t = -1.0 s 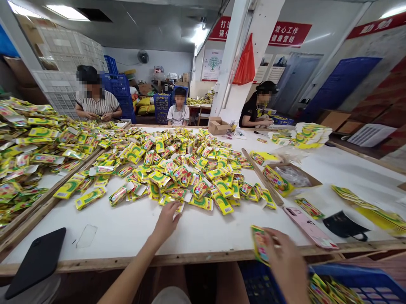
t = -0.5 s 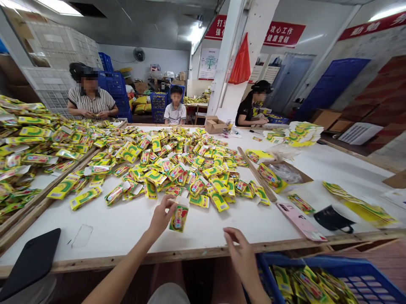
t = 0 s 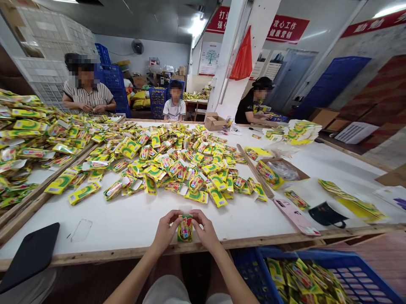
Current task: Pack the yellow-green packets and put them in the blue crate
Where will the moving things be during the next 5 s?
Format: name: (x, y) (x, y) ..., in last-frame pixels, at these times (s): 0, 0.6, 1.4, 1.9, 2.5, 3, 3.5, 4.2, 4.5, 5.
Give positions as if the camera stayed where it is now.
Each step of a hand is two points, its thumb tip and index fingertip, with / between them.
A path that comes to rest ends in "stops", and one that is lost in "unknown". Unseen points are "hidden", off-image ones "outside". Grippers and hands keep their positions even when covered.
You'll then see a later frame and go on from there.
yellow-green packet: (185, 228) (185, 230) (185, 230) (291, 249) hidden hidden hidden hidden hidden hidden
yellow-green packet: hidden hidden hidden (172, 174) (187, 223) (182, 227) (182, 230) (296, 247) hidden hidden
yellow-green packet: hidden hidden hidden hidden hidden hidden hidden hidden (154, 167) (182, 229)
left hand: (182, 218)/(183, 215) (184, 217)/(184, 216) (183, 217)/(185, 217) (177, 177)/(176, 168) (186, 224)/(180, 207) (181, 217)/(181, 209) (180, 213)/(181, 214) (158, 180)/(159, 169) (154, 171)/(154, 164) (178, 219)/(180, 217)
right hand: (192, 220)/(189, 214) (189, 216)/(186, 217) (188, 215)/(187, 217) (292, 248)/(293, 247) (195, 220)/(197, 211) (188, 212)/(186, 211) (184, 212)/(184, 214) (298, 243)/(297, 238) (260, 236)/(259, 232) (186, 217)/(184, 214)

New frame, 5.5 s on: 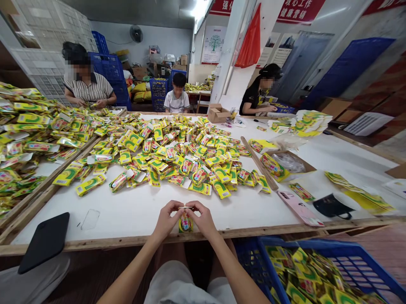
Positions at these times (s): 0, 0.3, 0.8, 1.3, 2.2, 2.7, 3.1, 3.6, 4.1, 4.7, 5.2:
yellow-green packet: hidden hidden hidden hidden (182, 180) (192, 211) (193, 219) (193, 220) (194, 220) hidden hidden
yellow-green packet: hidden hidden hidden hidden hidden hidden hidden hidden hidden (185, 171) (190, 217)
left hand: (184, 209)/(185, 208) (185, 205)/(185, 204) (186, 210)/(186, 205) (185, 211)/(186, 208) (183, 183)/(187, 180) (188, 207)/(186, 197) (189, 209)/(191, 206) (192, 206)/(192, 205) (193, 209)/(195, 208) (186, 172)/(182, 164) (190, 218)/(188, 204)
right hand: (188, 209)/(186, 208) (188, 204)/(187, 205) (189, 206)/(189, 207) (189, 212)/(189, 210) (257, 231)/(255, 227) (194, 209)/(196, 198) (196, 205)/(196, 206) (195, 204)/(194, 205) (199, 209)/(197, 209) (265, 238)/(262, 235) (196, 212)/(196, 202)

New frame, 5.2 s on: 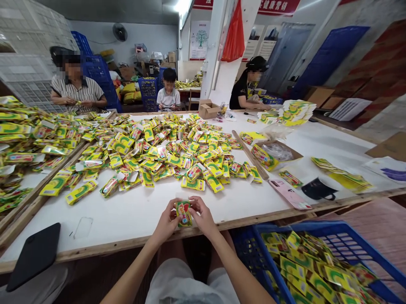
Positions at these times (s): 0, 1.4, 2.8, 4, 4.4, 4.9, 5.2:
yellow-green packet: (184, 214) (204, 212) hidden hidden hidden hidden hidden
yellow-green packet: hidden hidden (185, 216) (253, 222) hidden hidden hidden
yellow-green packet: hidden hidden hidden (144, 180) (170, 192) (181, 217) (182, 216)
left hand: (184, 214)/(182, 201) (178, 197)/(181, 190) (183, 205)/(184, 203) (143, 189)/(154, 181) (166, 191)/(163, 181) (178, 206)/(180, 203) (178, 205)/(180, 202)
right hand: (189, 208)/(189, 198) (211, 204)/(207, 202) (188, 202)/(187, 205) (256, 212)/(254, 211) (216, 207)/(215, 203) (187, 206)/(186, 198) (185, 204)/(184, 204)

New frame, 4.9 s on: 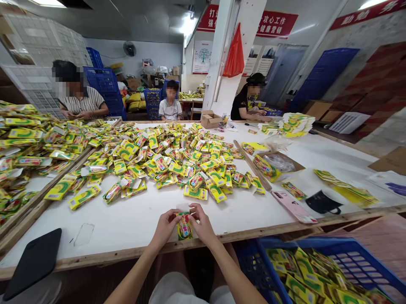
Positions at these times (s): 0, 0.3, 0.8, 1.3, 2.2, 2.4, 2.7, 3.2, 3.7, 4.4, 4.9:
yellow-green packet: hidden hidden hidden hidden (191, 206) (186, 220) (190, 223) (190, 226) (190, 225) hidden hidden
yellow-green packet: hidden hidden hidden hidden hidden hidden hidden hidden hidden (161, 175) (181, 215)
left hand: (181, 215)/(183, 212) (181, 214)/(183, 211) (183, 214)/(183, 212) (185, 216)/(187, 214) (190, 206)/(189, 202) (187, 217)/(184, 213) (191, 222)/(189, 212) (189, 214)/(189, 210) (187, 211)/(188, 210) (164, 179)/(163, 173) (183, 225)/(184, 216)
right hand: (189, 215)/(189, 207) (188, 213)/(187, 213) (187, 211)/(185, 212) (191, 215)/(189, 216) (199, 211)/(202, 204) (189, 217)/(192, 209) (193, 220)/(192, 208) (193, 211)/(190, 211) (192, 209)/(192, 211) (278, 233)/(277, 233) (185, 209)/(190, 204)

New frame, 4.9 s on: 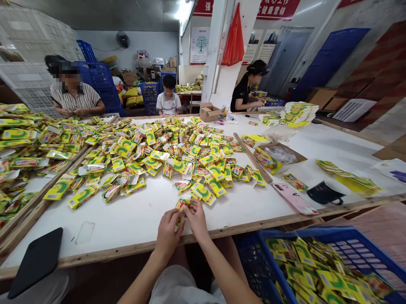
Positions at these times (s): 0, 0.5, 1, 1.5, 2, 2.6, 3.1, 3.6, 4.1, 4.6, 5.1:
yellow-green packet: (180, 211) (182, 217) (179, 223) (178, 224) (179, 223) (179, 224) (296, 231) hidden hidden hidden hidden
yellow-green packet: (191, 204) (189, 200) (189, 200) (189, 200) (189, 200) (189, 200) (190, 201) (188, 218) (181, 222) stops
left hand: (182, 221)/(183, 212) (181, 214)/(176, 202) (176, 214)/(177, 210) (176, 212)/(176, 210) (176, 211)/(177, 209) (176, 215)/(178, 213) (191, 211)/(185, 194) (185, 214)/(181, 203) (181, 217)/(181, 210) (181, 213)/(183, 209) (181, 208)/(183, 209)
right hand: (184, 205)/(189, 200) (186, 213)/(188, 202) (184, 209)/(180, 209) (181, 210)/(179, 210) (181, 209)/(180, 208) (181, 212)/(178, 211) (299, 229)/(297, 223) (194, 212)/(197, 203) (188, 212)/(185, 207) (187, 211)/(184, 209) (186, 206)/(185, 209)

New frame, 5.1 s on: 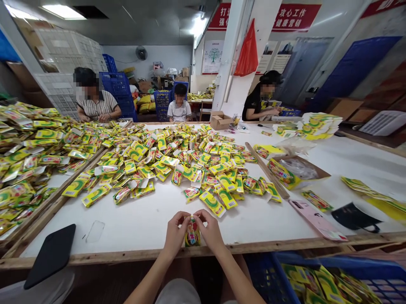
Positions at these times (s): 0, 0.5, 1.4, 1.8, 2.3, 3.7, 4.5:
yellow-green packet: (192, 232) (274, 238) hidden hidden hidden hidden hidden
yellow-green packet: (192, 193) (192, 193) (192, 232) (193, 231) (193, 232) (192, 232) (355, 281)
left hand: (190, 217)/(192, 218) (189, 205)/(187, 200) (190, 221)/(190, 218) (190, 219)/(192, 212) (192, 215)/(192, 217) (192, 218)/(191, 218) (180, 179)/(174, 170)
right hand: (195, 216)/(194, 218) (279, 237)/(279, 233) (198, 221)/(197, 217) (199, 217)/(196, 211) (194, 214)/(194, 216) (196, 215)/(195, 218) (326, 259)/(324, 255)

